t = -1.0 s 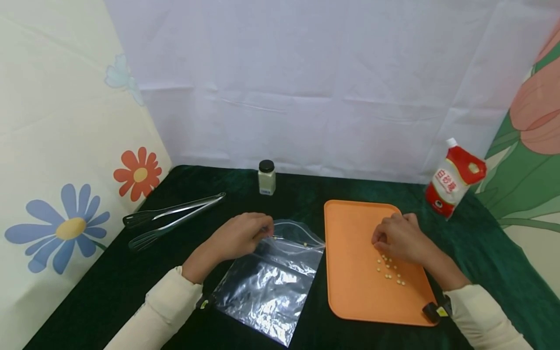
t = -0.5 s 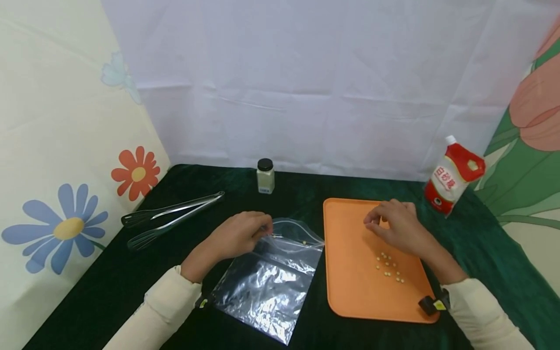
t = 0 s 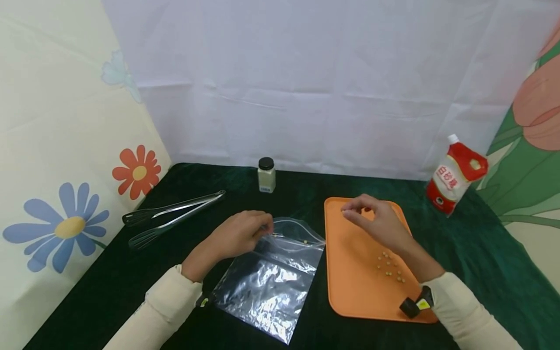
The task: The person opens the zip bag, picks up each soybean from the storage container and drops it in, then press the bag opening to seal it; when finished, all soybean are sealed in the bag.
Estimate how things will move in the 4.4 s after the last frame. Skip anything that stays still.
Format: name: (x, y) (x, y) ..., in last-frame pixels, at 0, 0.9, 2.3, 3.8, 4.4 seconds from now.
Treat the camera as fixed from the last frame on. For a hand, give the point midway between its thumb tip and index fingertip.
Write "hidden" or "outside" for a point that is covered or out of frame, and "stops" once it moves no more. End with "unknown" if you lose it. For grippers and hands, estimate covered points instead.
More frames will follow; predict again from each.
yellow soybean: (342, 212) (315, 217) (287, 237) hidden hidden
right hand: (326, 211) (300, 217) (320, 215) (365, 248) (364, 251)

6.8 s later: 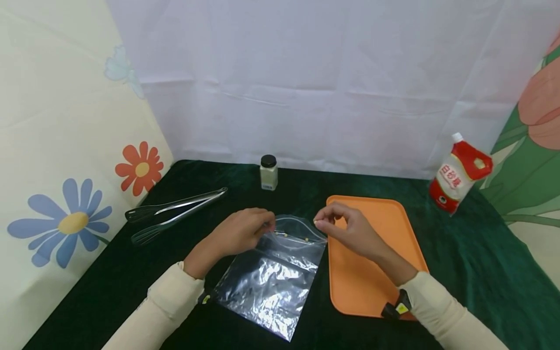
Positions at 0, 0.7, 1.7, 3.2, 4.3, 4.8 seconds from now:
yellow soybean: (393, 256) (393, 256) (393, 256) (388, 251) (361, 218) (343, 206)
right hand: (300, 222) (305, 218) (360, 236) (368, 248) (344, 218) (327, 207)

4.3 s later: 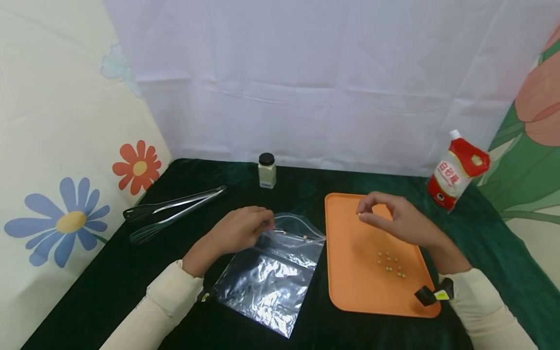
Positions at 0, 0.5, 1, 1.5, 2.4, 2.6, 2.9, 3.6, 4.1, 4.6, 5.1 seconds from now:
yellow soybean: (359, 215) (341, 203) (313, 209) hidden hidden hidden hidden hidden hidden hidden hidden
yellow soybean: (388, 253) (388, 253) (388, 253) (388, 253) (388, 253) (388, 253) (388, 253) (384, 252) (366, 233) (336, 218) (320, 212)
right hand: (342, 215) (325, 205) (298, 210) (293, 213) (355, 233) (366, 246) (369, 251) (366, 251) (346, 232) (319, 217) (304, 213)

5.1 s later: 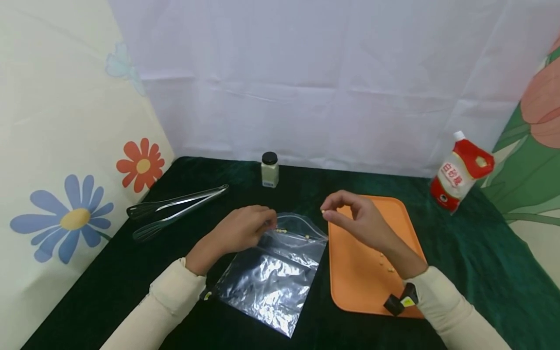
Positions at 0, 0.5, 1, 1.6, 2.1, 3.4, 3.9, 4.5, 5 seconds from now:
yellow soybean: (323, 212) (315, 216) (299, 235) hidden hidden hidden hidden hidden hidden
yellow soybean: (382, 254) (382, 254) (382, 254) (382, 254) (382, 253) (345, 203) (325, 203) (314, 214) (308, 237)
right hand: (307, 213) (300, 214) (312, 208) (353, 238) (362, 251) (328, 205) (309, 205) (301, 208) (314, 213)

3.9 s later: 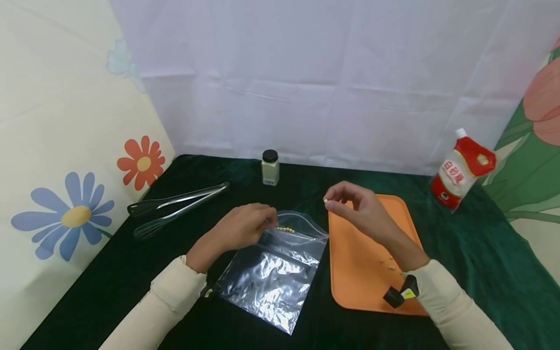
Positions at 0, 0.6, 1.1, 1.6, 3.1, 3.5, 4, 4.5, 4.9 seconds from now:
yellow soybean: (326, 200) (314, 211) (309, 234) (309, 234) (309, 234) (309, 234) (309, 234) (309, 234) hidden
yellow soybean: (382, 260) (382, 260) (382, 260) (382, 260) (345, 224) (329, 214) (320, 213) (312, 236) hidden
right hand: (310, 203) (301, 206) (315, 211) (354, 244) (327, 223) (313, 216) (304, 214) (303, 214) (315, 211)

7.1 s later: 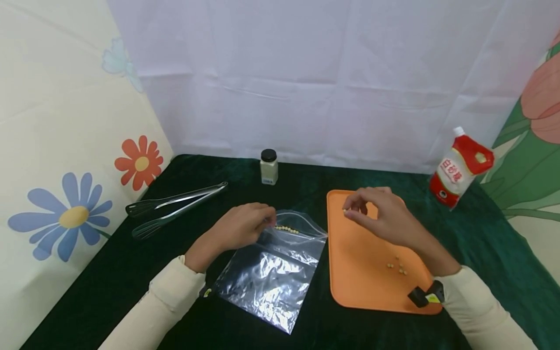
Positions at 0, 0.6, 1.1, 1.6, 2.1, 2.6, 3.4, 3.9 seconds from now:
yellow soybean: (345, 212) (329, 204) (314, 224) (310, 234) stops
yellow soybean: (397, 258) (397, 258) (397, 258) (397, 258) (397, 258) (397, 255) (374, 229) (351, 207)
right hand: (327, 211) (313, 206) (304, 207) (320, 211) (368, 242) (377, 253) (354, 228) (333, 208)

